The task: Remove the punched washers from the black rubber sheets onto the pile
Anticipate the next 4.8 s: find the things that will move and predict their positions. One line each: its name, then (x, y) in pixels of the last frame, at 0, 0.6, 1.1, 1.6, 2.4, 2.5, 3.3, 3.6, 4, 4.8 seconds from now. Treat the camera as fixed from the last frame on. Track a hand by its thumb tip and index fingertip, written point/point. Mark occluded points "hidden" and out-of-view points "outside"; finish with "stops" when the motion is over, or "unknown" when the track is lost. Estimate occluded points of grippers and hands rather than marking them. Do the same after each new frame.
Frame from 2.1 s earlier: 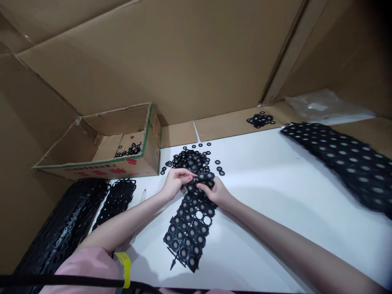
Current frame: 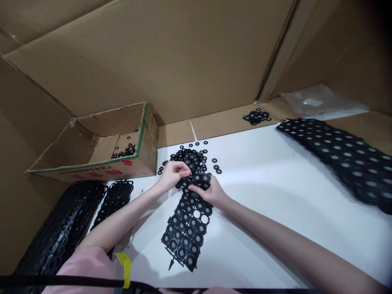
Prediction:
left hand: (190, 172)/(189, 175) (179, 157)/(181, 157) (208, 172)/(212, 174) (203, 167)/(208, 175) (196, 164)/(200, 162) (198, 163)/(201, 165) (202, 167)/(205, 174) (186, 150)/(188, 153) (196, 173)/(198, 171) (195, 166)/(198, 170)
right hand: (188, 187)/(190, 185) (192, 180)/(191, 180) (194, 178)/(197, 183) (193, 179)/(199, 186) (198, 172)/(192, 175) (195, 181)/(192, 175) (193, 181)/(198, 187) (195, 177)/(195, 181) (193, 181)/(196, 181) (190, 179)/(195, 183)

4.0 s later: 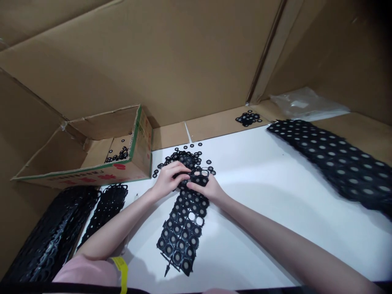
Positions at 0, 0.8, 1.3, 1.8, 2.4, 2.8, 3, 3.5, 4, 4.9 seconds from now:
left hand: (189, 175)/(191, 173) (189, 168)/(191, 172) (174, 150)/(176, 152) (188, 178)/(192, 172) (179, 159)/(184, 165) (179, 157)/(182, 154) (184, 163)/(188, 156) (184, 162)/(187, 161) (184, 168)/(184, 161) (198, 173)/(204, 173)
right hand: (186, 183)/(190, 183) (184, 181)/(189, 185) (183, 182)/(182, 183) (188, 178)/(186, 177) (187, 184)/(184, 182) (188, 184)/(184, 179) (188, 182)/(185, 176) (191, 177)/(187, 172) (191, 176)/(188, 173) (188, 180)/(189, 181)

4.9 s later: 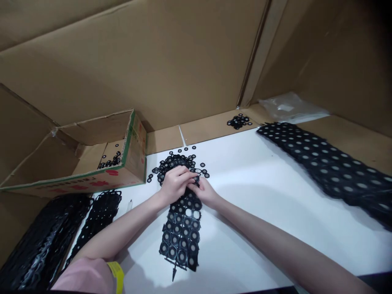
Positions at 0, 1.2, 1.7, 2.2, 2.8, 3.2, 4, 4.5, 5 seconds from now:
left hand: (192, 177)/(198, 176) (174, 154)/(177, 156) (181, 177)/(186, 171) (186, 182)/(190, 176) (184, 178)/(188, 178) (186, 178)/(191, 177) (175, 160)/(179, 159) (183, 171)/(186, 167) (189, 179)/(195, 177)

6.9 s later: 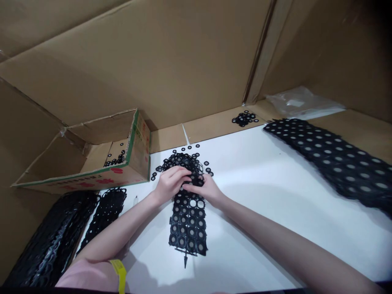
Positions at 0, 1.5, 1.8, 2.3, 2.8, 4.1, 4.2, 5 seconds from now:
left hand: (187, 177)/(191, 175) (187, 173)/(189, 177) (187, 171)/(187, 176) (171, 153)/(174, 157) (180, 168)/(182, 165) (170, 152)/(176, 155) (171, 152)/(175, 154) (188, 177)/(194, 172)
right hand: (183, 187)/(187, 184) (184, 186)/(186, 186) (183, 186)/(187, 188) (182, 190)/(182, 185) (186, 185)/(184, 176) (184, 187)/(185, 186) (185, 186)/(186, 183) (185, 185)/(190, 180)

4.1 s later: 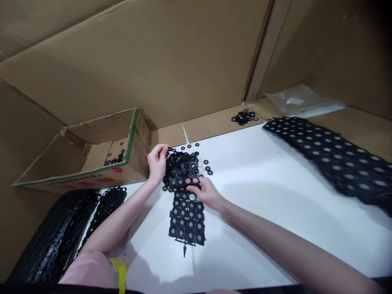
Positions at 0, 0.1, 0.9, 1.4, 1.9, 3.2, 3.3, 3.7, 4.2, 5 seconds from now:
left hand: (169, 151)/(175, 154) (170, 151)/(175, 153) (187, 176)/(193, 171) (189, 175)/(191, 179) (180, 165)/(184, 167) (188, 174)/(189, 177) (188, 174)/(189, 177) (178, 159)/(181, 165) (184, 172)/(189, 165) (192, 177)/(195, 177)
right hand: (184, 186)/(185, 184) (185, 184)/(186, 182) (185, 184)/(189, 179) (185, 183)/(185, 183) (186, 182)/(187, 181) (186, 184)/(185, 183) (186, 184)/(184, 182) (184, 185)/(179, 186) (185, 186)/(184, 177) (185, 182)/(195, 189)

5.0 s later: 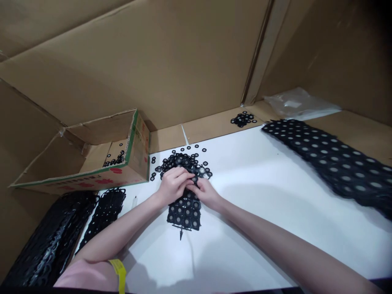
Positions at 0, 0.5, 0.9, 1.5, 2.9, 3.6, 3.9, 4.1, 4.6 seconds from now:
left hand: (191, 179)/(195, 178) (189, 171)/(191, 178) (168, 150)/(172, 151) (183, 175)/(189, 171) (186, 169)/(189, 175) (186, 175)/(190, 170) (184, 174)/(190, 171) (192, 183)/(197, 176) (188, 171)/(193, 176)
right hand: (184, 184)/(194, 191) (185, 185)/(197, 191) (184, 188)/(184, 186) (185, 187)/(189, 180) (183, 188)/(187, 185) (184, 188)/(185, 181) (185, 182)/(188, 185) (185, 185)/(191, 188) (185, 185)/(197, 189)

